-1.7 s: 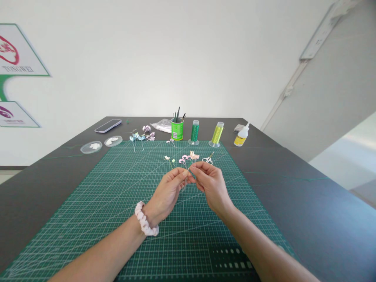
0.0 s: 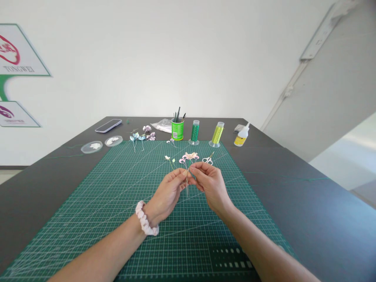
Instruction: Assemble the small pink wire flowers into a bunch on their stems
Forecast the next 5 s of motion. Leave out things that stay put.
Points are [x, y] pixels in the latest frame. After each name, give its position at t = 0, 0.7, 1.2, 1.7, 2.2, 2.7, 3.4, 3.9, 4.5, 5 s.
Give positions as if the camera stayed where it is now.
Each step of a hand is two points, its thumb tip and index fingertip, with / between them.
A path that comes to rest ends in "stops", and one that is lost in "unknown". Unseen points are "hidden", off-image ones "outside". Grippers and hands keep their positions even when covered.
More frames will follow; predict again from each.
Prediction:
left hand: [192, 170]/[193, 181] [192, 172]/[192, 183] [191, 173]/[191, 182] [191, 172]/[193, 185] [192, 171]/[192, 186] [189, 170]/[191, 185] [189, 169]/[186, 189] [188, 169]/[187, 185] [187, 169]/[190, 180] [195, 173]/[190, 173]
right hand: [189, 166]/[190, 172] [189, 166]/[190, 172] [188, 166]/[190, 171] [189, 166]/[190, 172] [188, 167]/[190, 172] [188, 167]/[190, 173] [189, 168]/[189, 172] [188, 168]/[190, 174] [189, 167]/[191, 173] [187, 176]/[192, 183]

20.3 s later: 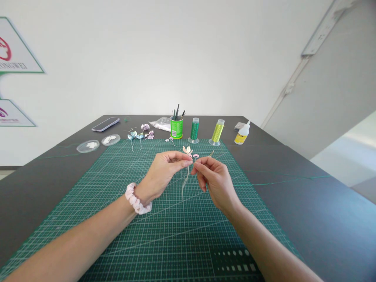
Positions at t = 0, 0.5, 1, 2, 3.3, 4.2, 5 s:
left hand: [193, 161]/[192, 161] [193, 162]/[188, 161] [195, 163]/[188, 165] [198, 170]/[189, 168] [197, 169]/[189, 169] [198, 166]/[190, 169] [197, 166]/[192, 167]

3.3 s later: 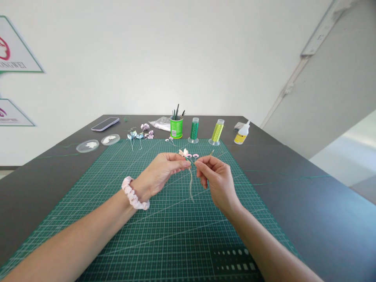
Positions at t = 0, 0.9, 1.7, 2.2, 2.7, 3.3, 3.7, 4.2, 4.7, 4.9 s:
left hand: [196, 167]/[187, 167] [197, 164]/[189, 167] [196, 164]/[190, 165] [194, 162]/[191, 163] stops

